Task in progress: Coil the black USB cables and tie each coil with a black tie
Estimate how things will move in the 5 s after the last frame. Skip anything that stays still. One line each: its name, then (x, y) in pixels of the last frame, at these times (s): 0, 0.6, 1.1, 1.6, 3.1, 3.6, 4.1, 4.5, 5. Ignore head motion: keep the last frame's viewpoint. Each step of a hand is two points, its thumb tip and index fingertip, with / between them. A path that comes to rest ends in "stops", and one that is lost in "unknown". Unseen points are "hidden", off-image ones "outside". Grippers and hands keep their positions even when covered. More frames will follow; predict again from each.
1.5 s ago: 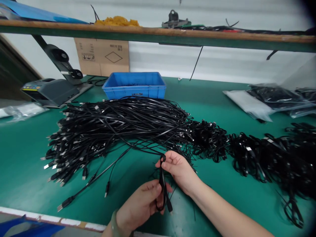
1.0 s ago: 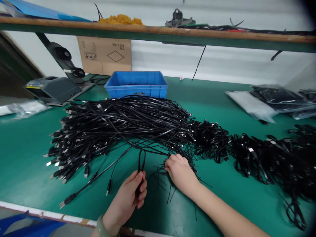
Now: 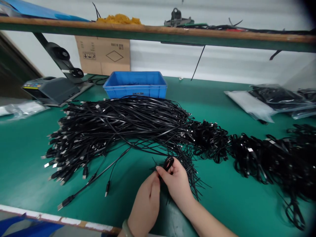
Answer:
black USB cable: (164, 171) (164, 174) (160, 184) (164, 183) hidden hidden hidden hidden hidden
black USB cable: hidden hidden hidden hidden (140, 186) (148, 171) (158, 176) (168, 188) (145, 175)
left hand: (157, 178)/(164, 175) (161, 171)/(158, 185) (152, 168)/(161, 170) (155, 177)/(163, 166) unknown
right hand: (158, 168)/(166, 171) (162, 179)/(156, 179) (164, 173)/(163, 180) (163, 177)/(167, 181) (192, 143)/(185, 144) (166, 174)/(159, 174) (167, 182)/(161, 189) (172, 185)/(168, 175) (167, 170)/(167, 171)

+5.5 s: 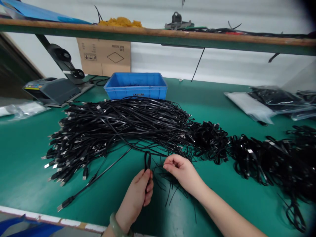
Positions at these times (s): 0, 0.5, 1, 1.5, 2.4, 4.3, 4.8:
black USB cable: (147, 171) (163, 175) (164, 176) (159, 186) (180, 163) hidden hidden
black USB cable: hidden hidden hidden hidden hidden (219, 154) (166, 178)
black twist tie: (161, 166) (158, 173) (159, 178) (160, 179) (179, 165) hidden hidden
left hand: (151, 168)/(151, 179) (159, 175)/(166, 187) (160, 172)/(154, 189) (155, 169)/(161, 173) (164, 171)/(171, 180) (137, 183)/(143, 188) (158, 183)/(164, 188)
right hand: (163, 165)/(165, 165) (156, 171)/(163, 174) (161, 181)/(155, 175) (164, 176)/(162, 183) (184, 164)/(186, 150) unknown

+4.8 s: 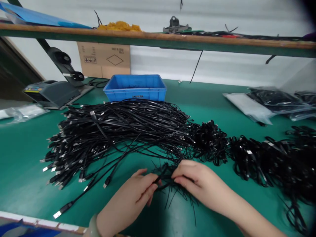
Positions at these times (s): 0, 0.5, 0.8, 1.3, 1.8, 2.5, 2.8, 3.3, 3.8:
black USB cable: (165, 180) (171, 186) (157, 181) (147, 176) (149, 175) (165, 172) (165, 178) (165, 178) (156, 192)
black twist tie: hidden hidden hidden hidden (169, 172) (159, 174) (160, 179) (160, 179) (158, 182)
left hand: (157, 186)/(163, 191) (161, 176)/(162, 186) (161, 180)/(161, 192) (153, 174)/(153, 184) (156, 174)/(155, 184) (160, 184)/(165, 185) (160, 176)/(163, 189) (162, 178)/(159, 190) (154, 176)/(157, 181)
right hand: (175, 180)/(169, 184) (177, 189)/(173, 177) (162, 172)/(163, 170) (170, 166)/(169, 169) (170, 174)/(170, 175) (157, 172)/(164, 157) (161, 176)/(164, 176) (160, 186)/(156, 180) (161, 182)/(160, 189)

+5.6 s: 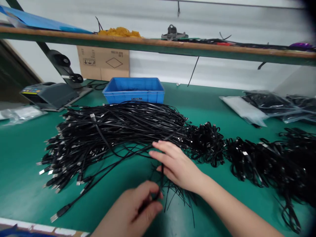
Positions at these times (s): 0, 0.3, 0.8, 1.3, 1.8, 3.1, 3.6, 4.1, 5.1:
black USB cable: (162, 178) (167, 183) (170, 161) (161, 194) (164, 186) (148, 176) (164, 176) (166, 190) (160, 181)
black twist tie: hidden hidden hidden hidden hidden (161, 169) (158, 178) (160, 189) (161, 182)
right hand: (161, 166)/(151, 157) (169, 156)/(164, 160) (170, 148)/(163, 149) (165, 177)/(157, 177) (169, 184)/(166, 178) (165, 172)/(163, 165) (155, 174)/(160, 178) (158, 188)/(159, 191) (166, 179)/(164, 185)

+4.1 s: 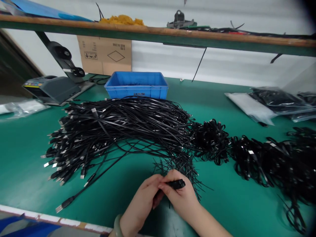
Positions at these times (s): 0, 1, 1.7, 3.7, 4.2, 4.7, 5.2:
black USB cable: (169, 186) (163, 177) (169, 182) hidden hidden hidden hidden
black USB cable: hidden hidden hidden (166, 136) (164, 194) (173, 193) (152, 184)
black twist tie: (163, 186) (164, 178) (169, 183) hidden hidden hidden hidden
left hand: (162, 175)/(160, 191) (158, 179)/(166, 187) (166, 183)/(171, 201) (134, 189)/(140, 195) (164, 204)/(166, 209) (170, 192)/(172, 202) (157, 179)/(156, 191)
right hand: (161, 184)/(162, 187) (169, 176)/(167, 182) (170, 180)/(172, 175) unknown

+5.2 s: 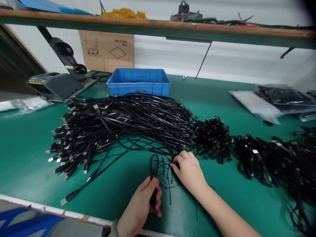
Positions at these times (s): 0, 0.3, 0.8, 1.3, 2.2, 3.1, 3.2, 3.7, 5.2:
black USB cable: (154, 181) (150, 182) (159, 179) (165, 182) (163, 171) (170, 187) (167, 171) (225, 138) hidden
black twist tie: hidden (176, 161) (164, 179) (165, 184) (167, 174) (166, 178) (168, 177) (223, 137) hidden
left hand: (159, 176)/(157, 188) (155, 176)/(153, 187) (159, 176)/(159, 185) (163, 177)/(164, 193) (151, 166)/(168, 180) (163, 181)/(166, 177) (166, 178)/(166, 183) (162, 171)/(169, 174) (156, 206)/(157, 222)
right hand: (174, 162)/(175, 164) (177, 162)/(177, 166) (168, 180)/(172, 183) (164, 187)/(164, 182) (172, 174)/(166, 178) (171, 178)/(170, 185) (172, 176)/(170, 183) (217, 140)/(212, 136) unknown

